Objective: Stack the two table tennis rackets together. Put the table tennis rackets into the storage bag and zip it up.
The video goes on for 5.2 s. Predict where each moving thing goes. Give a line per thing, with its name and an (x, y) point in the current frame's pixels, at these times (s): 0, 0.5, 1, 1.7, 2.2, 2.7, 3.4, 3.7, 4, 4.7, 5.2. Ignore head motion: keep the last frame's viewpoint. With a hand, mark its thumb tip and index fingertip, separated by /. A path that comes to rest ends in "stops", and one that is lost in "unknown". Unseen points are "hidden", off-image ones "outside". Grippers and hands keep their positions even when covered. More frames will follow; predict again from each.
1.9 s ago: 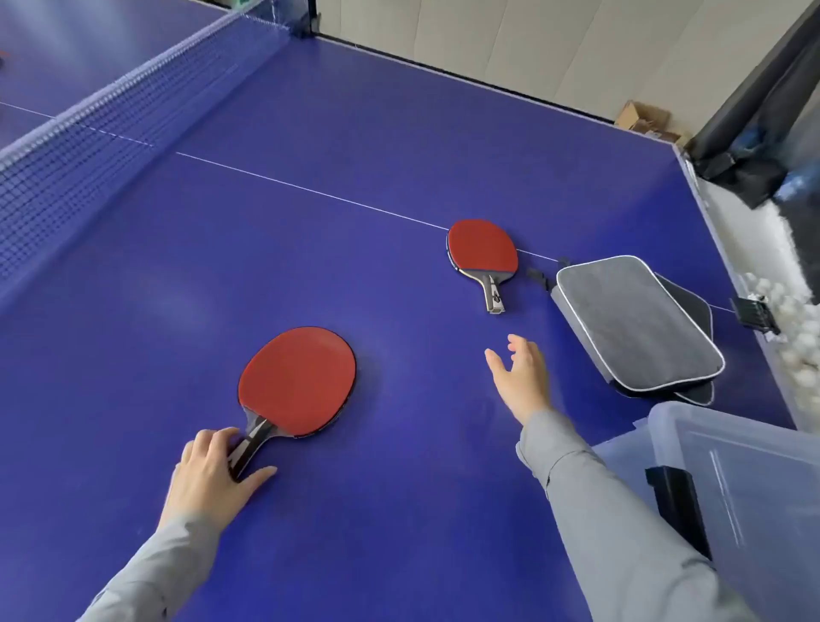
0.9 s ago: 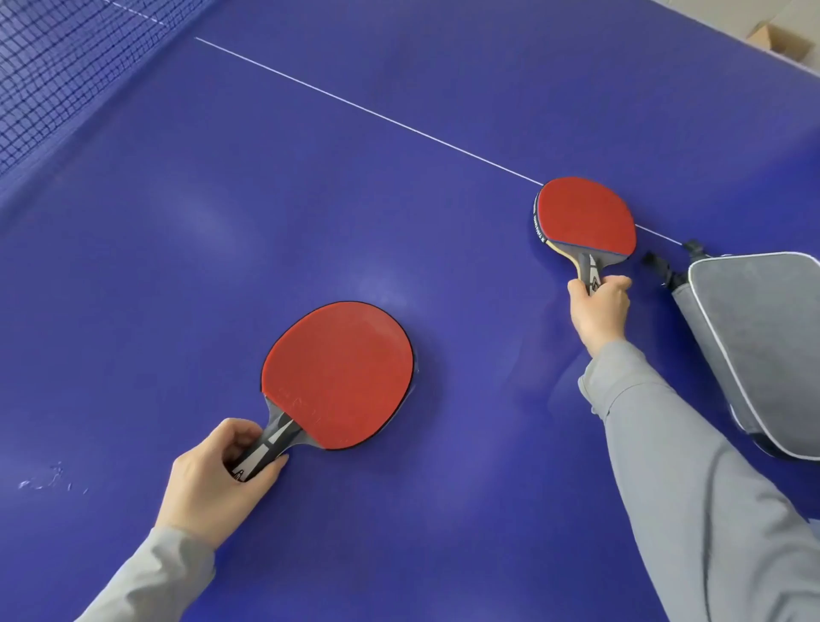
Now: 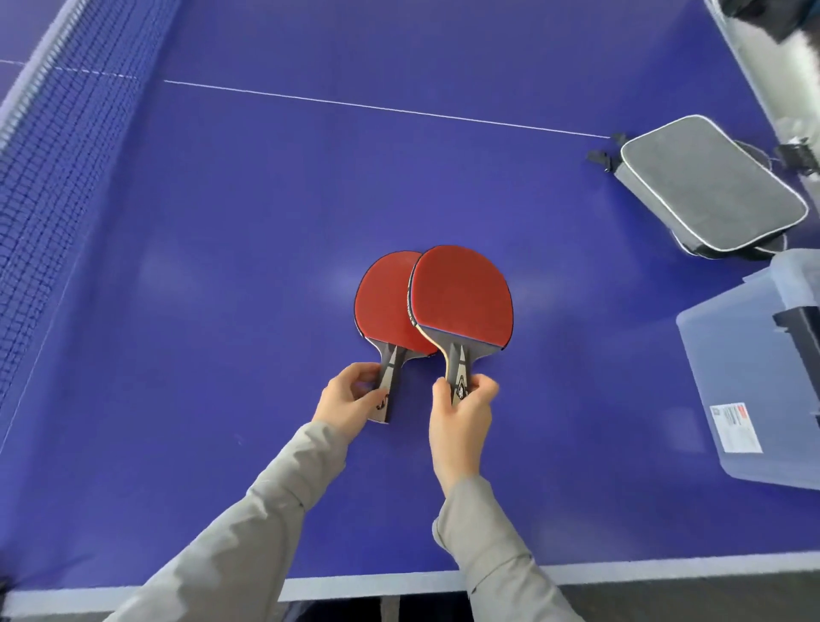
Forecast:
red table tennis racket: (392, 312) (396, 316) (412, 319) (314, 314) (173, 357) (176, 361) (171, 356) stops
red table tennis racket: (461, 307) (433, 324) (412, 323) (301, 316) (153, 365) stops
left hand: (381, 393)/(384, 372) (388, 388)/(401, 385) (419, 385)/(403, 394) (306, 383)/(294, 397) (148, 440)/(150, 438) (139, 449)/(131, 446) (204, 452)/(177, 418) (348, 411)/(323, 351) (445, 384)/(424, 320) outside/(798, 318) outside/(811, 232)
right hand: (442, 380)/(461, 381) (405, 401)/(429, 397) (388, 414)/(418, 403) (440, 441)/(460, 395) (436, 442)/(458, 397) (435, 440)/(457, 395) (431, 428)/(456, 384) (466, 411)/(493, 368) (566, 404)/(599, 360) outside outside

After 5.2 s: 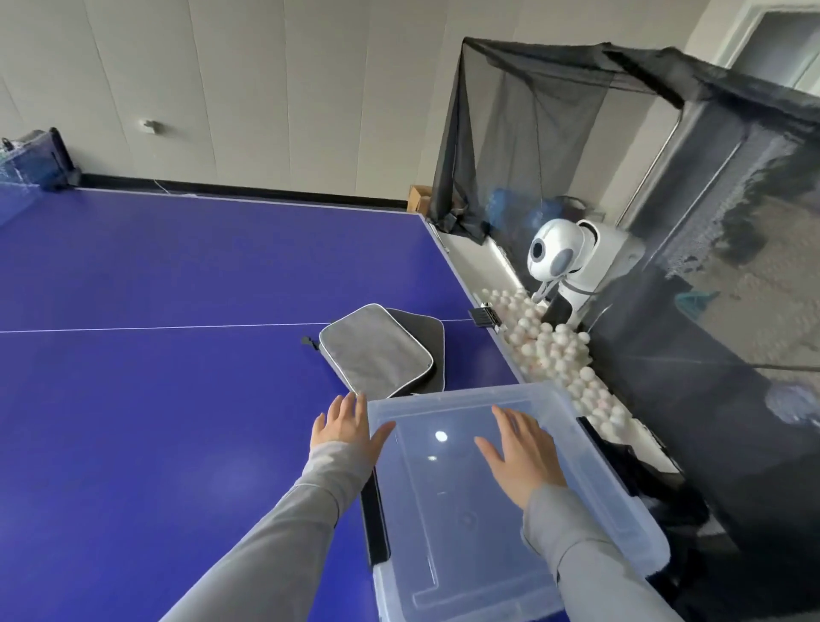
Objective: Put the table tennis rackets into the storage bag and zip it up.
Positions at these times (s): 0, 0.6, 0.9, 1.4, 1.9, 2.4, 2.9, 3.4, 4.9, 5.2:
gray zippered racket bag: (374, 351) (374, 351) (376, 356) (389, 326) (372, 333) (177, 452) outside outside outside outside
left hand: (390, 416)/(359, 384) (402, 401)/(373, 398) (400, 403)/(370, 400) (398, 401)/(368, 399) (288, 355)/(302, 362) (84, 448)/(41, 435) outside outside outside outside
right hand: (480, 432)/(496, 401) (426, 347)/(441, 343) (407, 351)/(429, 355) (412, 321)/(426, 318) (429, 358)/(438, 351) (261, 464)/(276, 429) outside outside outside outside

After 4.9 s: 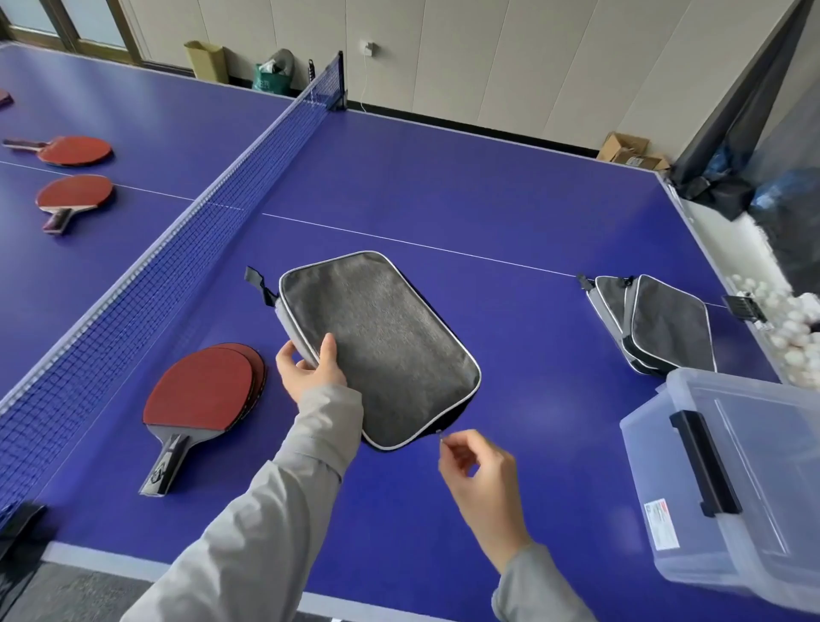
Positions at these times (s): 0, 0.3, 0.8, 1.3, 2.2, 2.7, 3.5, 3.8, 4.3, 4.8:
gray zippered racket bag: (378, 349) (375, 355) (391, 372) (442, 371) (427, 414) (414, 446) stops
left hand: (325, 335)/(298, 339) (328, 348)/(301, 358) (341, 356)/(317, 358) (402, 361)/(356, 350) (359, 401)/(360, 386) (307, 459)/(308, 430) (314, 457)/(295, 435) (245, 459)/(226, 439) (194, 458)/(162, 454) (188, 454)/(167, 461)
right hand: (443, 447)/(443, 452) (398, 456)/(396, 460) (512, 405)/(510, 397) (507, 382)/(489, 379) (503, 442)/(500, 422) (517, 500)/(519, 500) (504, 496)/(530, 477) (474, 482)/(493, 457) (469, 481)/(485, 453) (477, 494)/(492, 469)

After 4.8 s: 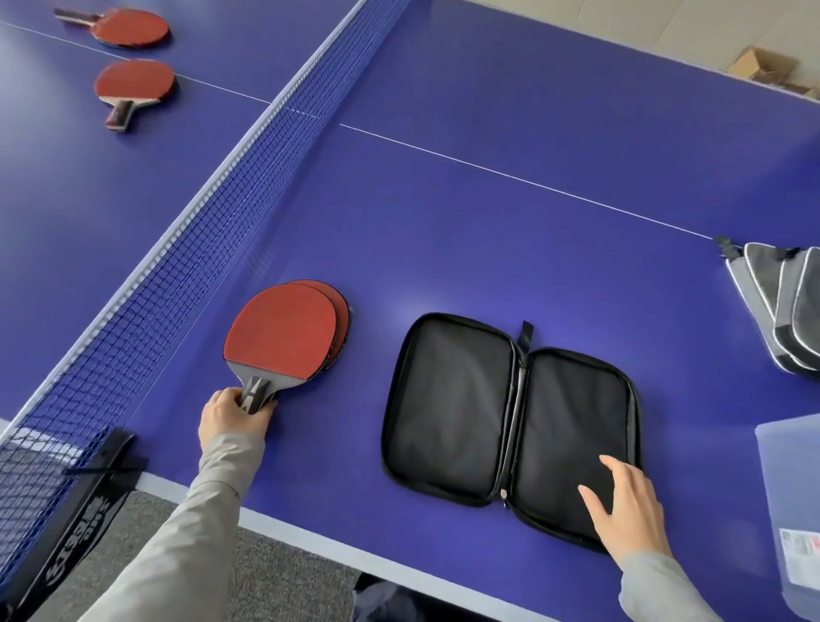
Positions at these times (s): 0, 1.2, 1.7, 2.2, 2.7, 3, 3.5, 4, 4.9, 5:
red table tennis racket: (290, 335) (575, 411) (577, 414) (578, 419) (575, 417) (577, 417) (576, 419) (576, 419) hidden hidden
red table tennis racket: (278, 339) (568, 413) (571, 417) (573, 423) (577, 415) (579, 415) (577, 416) (577, 416) hidden hidden
gray zippered racket bag: (512, 425) (512, 425) (512, 425) (512, 425) (512, 425) (512, 425) (512, 425) (536, 424) (554, 441) (554, 441)
left hand: (272, 399)/(250, 402) (564, 481)/(545, 479) (586, 491)/(555, 486) (549, 425)/(514, 410) (550, 421)/(529, 396) (553, 426)/(532, 399) (424, 429)/(382, 404) (492, 487)/(503, 429) (562, 418)/(513, 392) (564, 415)/(519, 391)
right hand: (585, 489)/(603, 463) (636, 503)/(656, 468) (632, 504)/(648, 470) (633, 447)/(640, 428) (623, 450)/(636, 427) (623, 452)/(638, 426) (646, 504)/(663, 476) (651, 503)/(662, 475) (638, 464)/(661, 442) (637, 465)/(655, 438)

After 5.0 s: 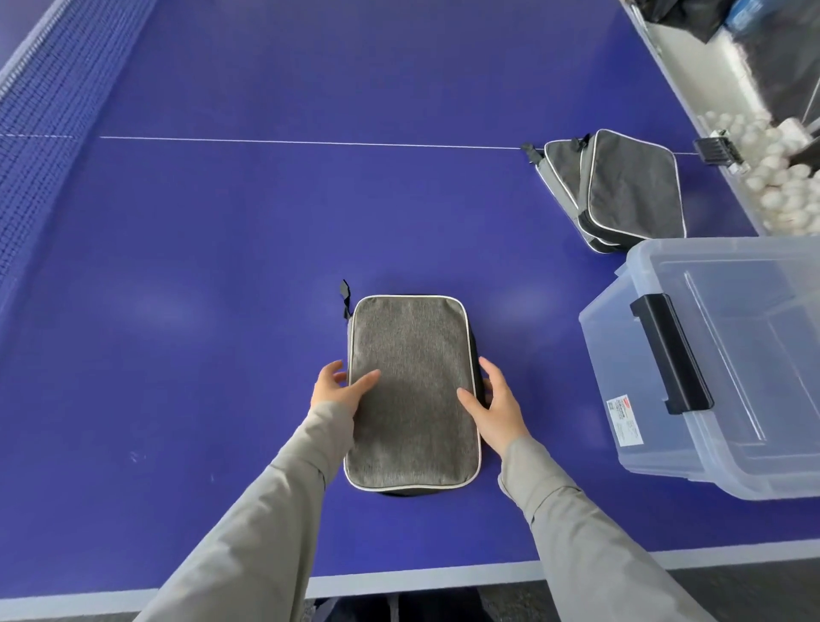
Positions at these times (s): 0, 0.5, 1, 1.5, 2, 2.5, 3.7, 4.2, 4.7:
gray zippered racket bag: (413, 392) (426, 399) (402, 372) (353, 327) (335, 330) (356, 340) (252, 453) (188, 468) (45, 473)
left hand: (377, 370)/(342, 360) (403, 380)/(373, 375) (375, 359)/(336, 361) (332, 331)/(297, 360) (309, 331)/(274, 355) (315, 338)/(280, 332) (266, 432)/(257, 354) (242, 430)/(236, 352) (70, 445)/(58, 394)
right hand: (458, 391)/(477, 359) (473, 389)/(479, 361) (488, 385)/(508, 359) (394, 424)/(416, 426) (436, 422)/(441, 438) (489, 355)/(493, 362) (375, 304)/(367, 301) (288, 304)/(278, 302) (337, 398)/(348, 355)

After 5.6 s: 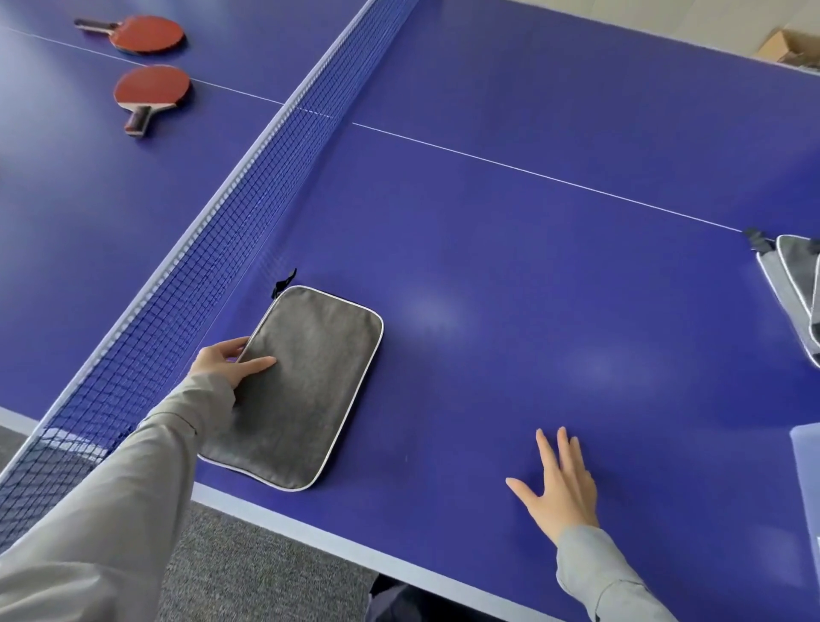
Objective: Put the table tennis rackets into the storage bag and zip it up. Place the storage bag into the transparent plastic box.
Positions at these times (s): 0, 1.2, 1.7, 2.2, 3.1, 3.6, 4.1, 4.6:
gray zippered racket bag: (295, 386) (375, 418) hidden hidden hidden hidden hidden hidden
left hand: (275, 359)/(259, 340) (730, 471)/(705, 389) outside outside outside outside outside outside
right hand: (509, 470)/(543, 425) outside outside outside outside outside outside outside

